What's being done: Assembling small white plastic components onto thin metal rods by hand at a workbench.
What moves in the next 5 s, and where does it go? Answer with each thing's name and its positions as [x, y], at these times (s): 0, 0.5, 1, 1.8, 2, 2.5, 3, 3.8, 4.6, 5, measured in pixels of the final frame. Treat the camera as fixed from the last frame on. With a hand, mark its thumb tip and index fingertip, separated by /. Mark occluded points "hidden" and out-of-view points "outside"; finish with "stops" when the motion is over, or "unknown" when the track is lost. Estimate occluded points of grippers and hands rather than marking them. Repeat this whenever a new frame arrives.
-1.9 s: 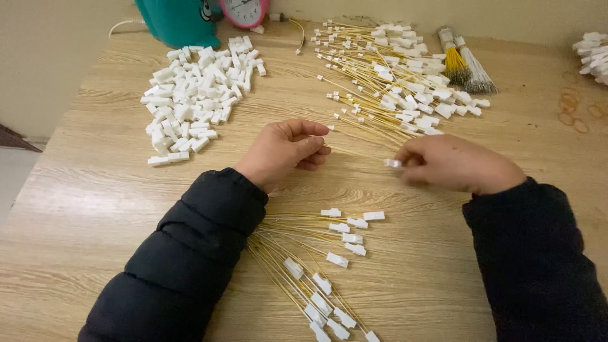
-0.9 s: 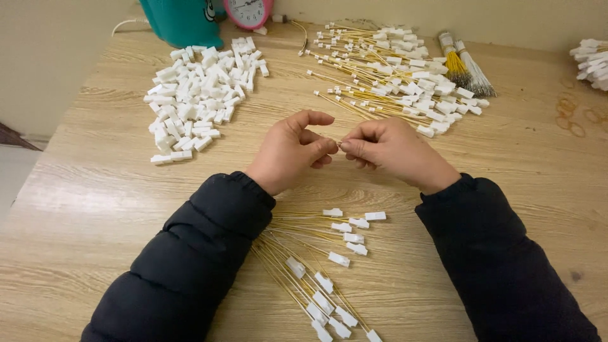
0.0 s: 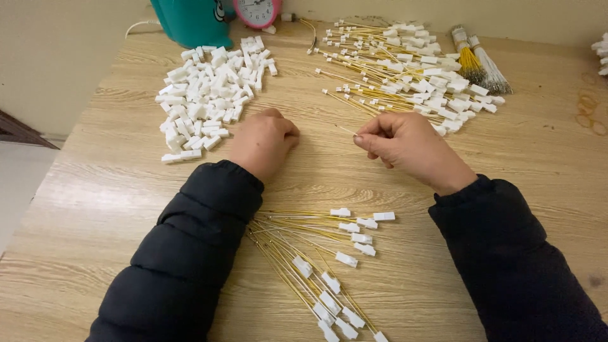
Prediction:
yellow and white wire pair with plug: [355, 134] [383, 135] [398, 132] [395, 131] [393, 130] [392, 132] [394, 133] [387, 130] [384, 131] [391, 123]
tiny white connector: [308, 132] [337, 122] [345, 121] [346, 123] [347, 123] [347, 123] [347, 124] [346, 124] [349, 126] [355, 112]
left hand: [293, 137]/[296, 133] [332, 116]/[336, 122] [337, 115]/[343, 125] [338, 115]/[344, 129] [340, 116]/[343, 127] [341, 116]/[345, 130] [340, 117]/[348, 132] [340, 118]/[349, 131] [343, 119]/[347, 132] [307, 101]/[310, 105]
right hand: [361, 143]/[356, 139] [367, 135]/[363, 128] [380, 129]/[384, 135] [369, 132]/[374, 131] [371, 127]/[373, 131] [370, 125]/[370, 128] [364, 128]/[368, 130] [375, 127]/[379, 145] [377, 128]/[379, 145] [369, 127]/[372, 125]

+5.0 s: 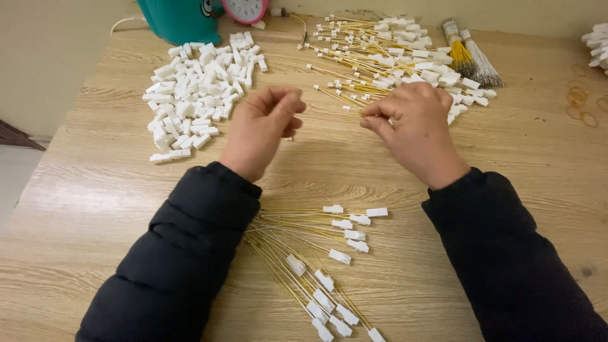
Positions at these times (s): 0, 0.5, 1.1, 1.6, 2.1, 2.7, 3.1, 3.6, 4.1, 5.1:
yellow and white wire pair with plug: [382, 118] [377, 130] [377, 130] [377, 130] hidden hidden hidden hidden hidden hidden
yellow and white wire pair with plug: [327, 214] [327, 214] [390, 153] [373, 142] [343, 128] [353, 119] [373, 130] [390, 128] [389, 129] [380, 133]
left hand: [296, 97]/[300, 101] [290, 125]/[293, 115] [295, 137]/[299, 141] [318, 119]/[327, 117] [329, 131]/[335, 123] [305, 147]/[306, 138] [326, 127]/[327, 124] [327, 124]/[334, 119] [330, 126]/[335, 119] [323, 121]/[329, 117]
right hand: [360, 122]/[364, 120] [385, 216]/[379, 196] [397, 156]/[393, 154] [402, 149]/[398, 160] [347, 135]/[340, 134] [354, 122]/[352, 127] [346, 130]/[348, 128] [370, 126]/[372, 134] [368, 128]/[370, 137] [350, 150]/[351, 146]

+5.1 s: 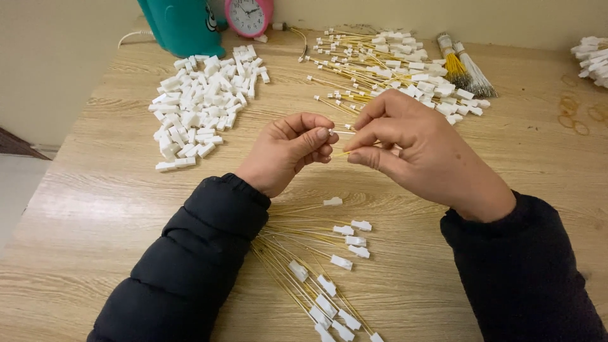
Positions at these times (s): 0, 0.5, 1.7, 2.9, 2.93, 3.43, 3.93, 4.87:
yellow and white wire pair with plug: [378, 143] [375, 139] [376, 141] [374, 137] [374, 137] [370, 135] [383, 134] [371, 113]
tiny white connector: [331, 132] [334, 135] [334, 137] [337, 135] [337, 135] [331, 130] [352, 126] [337, 88]
left hand: [324, 131]/[330, 127] [328, 134]/[333, 131] [329, 138]/[335, 133] [330, 135]/[334, 132] [330, 135]/[333, 132] [328, 131]/[329, 128] [328, 150]/[330, 138] [326, 150]/[331, 143]
right hand: [350, 159]/[351, 155] [355, 138]/[363, 151] [360, 138]/[369, 154] [350, 132]/[354, 143] [349, 133]/[354, 142] [347, 137]/[348, 135] [382, 141]/[378, 136] outside

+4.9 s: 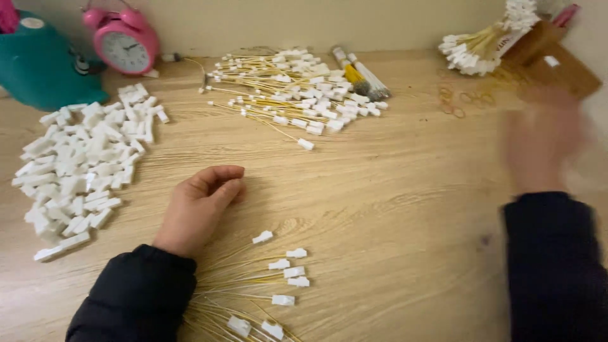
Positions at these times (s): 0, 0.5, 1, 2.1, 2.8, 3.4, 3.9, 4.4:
yellow and white wire pair with plug: [286, 338] [286, 338] [306, 259] [289, 227] stops
bunch of wires with white plugs: [255, 294] [255, 294] [267, 256] [244, 242] stops
clear plastic bowl: [509, 158] [509, 158] [424, 110] [152, 104] [141, 113] [199, 93] [333, 139] [449, 177]
left hand: [239, 183]/[243, 174] outside/[271, 223] [290, 283]/[273, 225] [196, 180]/[176, 154] [201, 183]/[174, 156] [200, 184]/[175, 156] [212, 189]/[191, 152] [250, 177]/[255, 161]

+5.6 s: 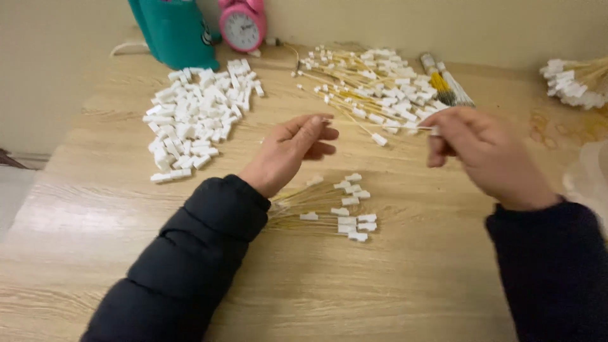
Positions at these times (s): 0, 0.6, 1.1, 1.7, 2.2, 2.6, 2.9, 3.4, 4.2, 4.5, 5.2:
yellow and white wire pair with plug: [380, 125] [350, 127] [351, 129] [345, 123] [344, 125] [343, 122] [344, 123] [361, 131] [367, 130] [367, 130] [364, 135]
left hand: [316, 119]/[333, 119] [315, 129]/[318, 135] [311, 129]/[317, 130] [287, 128]/[289, 116] [299, 149]/[297, 140] [299, 145]/[298, 145] [311, 139]/[307, 135] [315, 126]/[324, 124] [317, 128]/[327, 126] stops
right hand: [439, 119]/[420, 136] [388, 115]/[376, 131] [392, 118]/[381, 130] [344, 124]/[343, 132] [346, 113]/[342, 130] [342, 121]/[340, 136] [342, 128]/[337, 131] [342, 128]/[337, 132] [350, 129]/[345, 130] [347, 130]/[347, 137] [342, 135]/[340, 140]

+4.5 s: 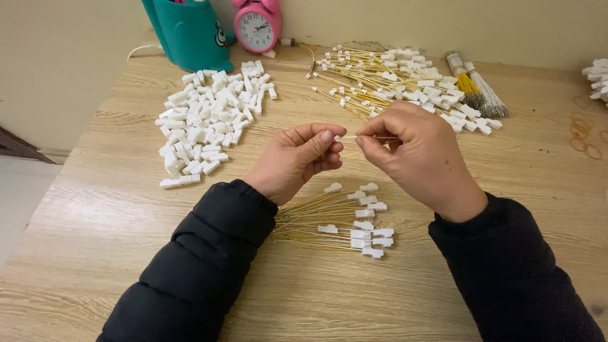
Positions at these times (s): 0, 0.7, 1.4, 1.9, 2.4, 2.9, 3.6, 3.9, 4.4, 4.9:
left hand: [328, 136]/[342, 133] [329, 135]/[342, 136] [332, 134]/[344, 128] [336, 140]/[338, 137] [335, 141]/[339, 138] [330, 140]/[333, 136] [334, 142]/[337, 142] [334, 144]/[338, 143] stops
right hand: [362, 138]/[361, 145] [356, 143]/[353, 149] [362, 136]/[361, 146] [354, 141]/[355, 149] [354, 139]/[359, 147] [352, 146]/[354, 149] [356, 142]/[361, 151] [359, 144]/[362, 154] stops

